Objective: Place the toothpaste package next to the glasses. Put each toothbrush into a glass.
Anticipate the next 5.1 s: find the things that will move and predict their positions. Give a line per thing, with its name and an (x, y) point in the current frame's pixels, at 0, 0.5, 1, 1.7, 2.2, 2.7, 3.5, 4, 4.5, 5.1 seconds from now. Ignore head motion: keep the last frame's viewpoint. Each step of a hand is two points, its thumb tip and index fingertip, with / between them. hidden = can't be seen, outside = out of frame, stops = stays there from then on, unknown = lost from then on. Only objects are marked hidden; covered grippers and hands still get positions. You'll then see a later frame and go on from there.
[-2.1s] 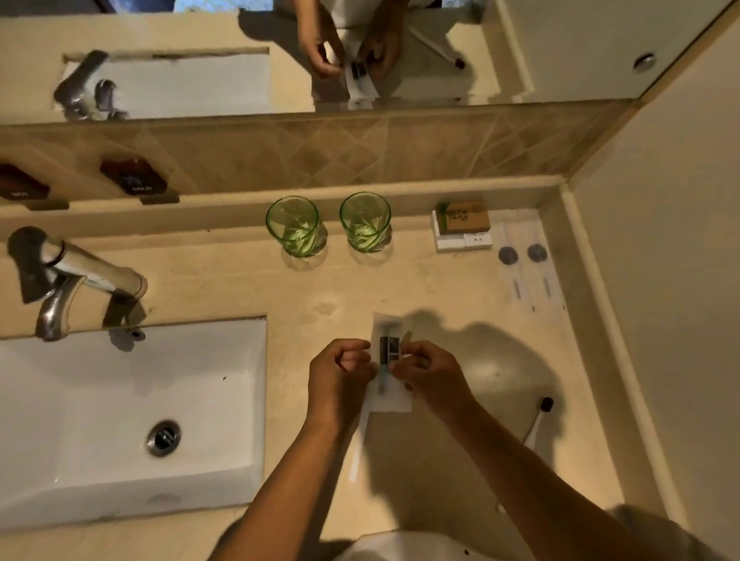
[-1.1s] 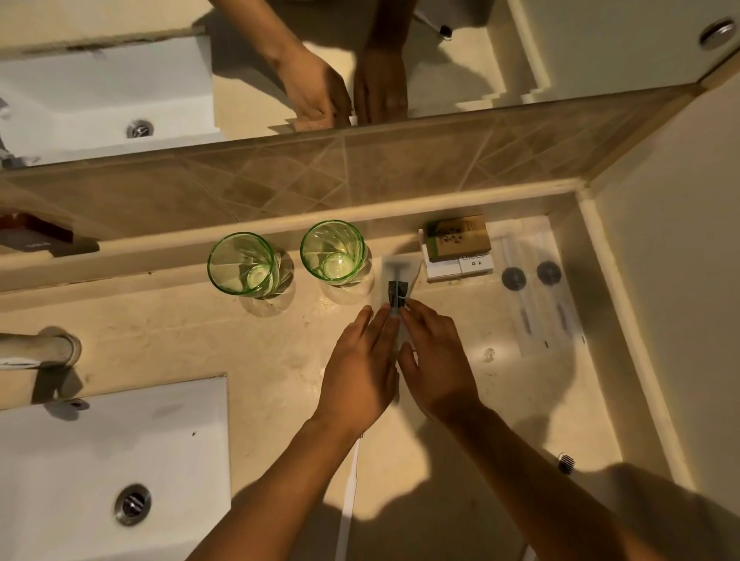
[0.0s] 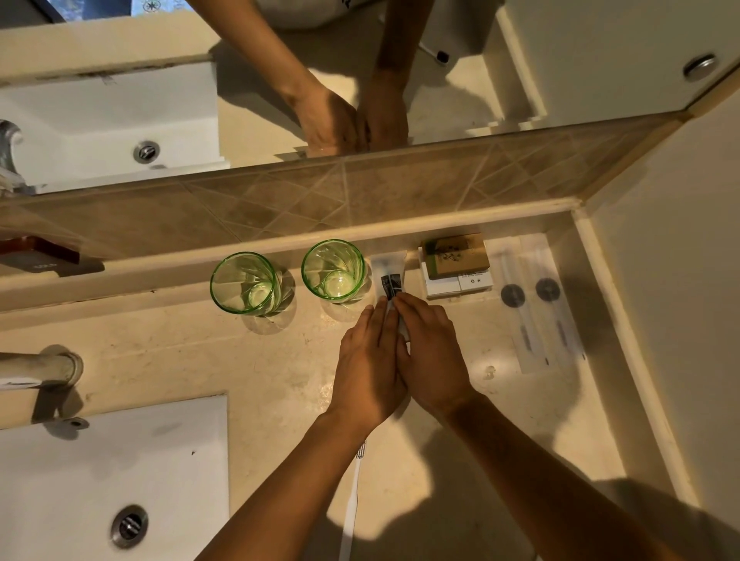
toothpaste in translucent packet: (392, 289) (389, 306) stops
white toothbrush with black bristles: (353, 503) (353, 503) (355, 487) (361, 497) (384, 427) (383, 355) (392, 239) (355, 248) stops
left hand: (398, 348)/(392, 307) (382, 398)/(375, 356) (338, 545)/(341, 523) (320, 526)/(330, 509) (289, 458)/(288, 425) (288, 419)/(282, 404) (295, 389)/(284, 357) stops
right hand: (396, 327)/(395, 299) (416, 374)/(410, 343) (350, 521)/(360, 524) (344, 515)/(354, 529) (383, 455)/(381, 456) (384, 368)/(385, 377) (385, 242)/(385, 255) (352, 253)/(353, 266) (352, 248)/(356, 266) (354, 246)/(364, 262)

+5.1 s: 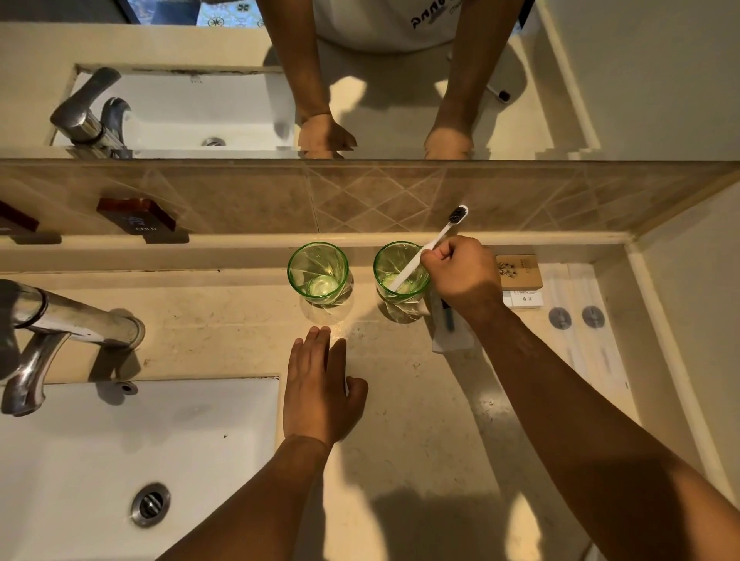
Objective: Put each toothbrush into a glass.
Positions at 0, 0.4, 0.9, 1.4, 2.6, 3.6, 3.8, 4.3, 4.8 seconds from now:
white toothbrush with black bristles: outside outside outside outside (423, 344) (318, 257) (314, 251) (323, 252) (334, 254)
right hand: (426, 250)/(434, 265) (434, 246)/(431, 250) (476, 289)/(469, 297) (590, 511)/(595, 512) (432, 303)/(428, 304) (330, 242)/(327, 257) (326, 237)/(325, 252) (337, 236)/(338, 258) (348, 238)/(350, 264)

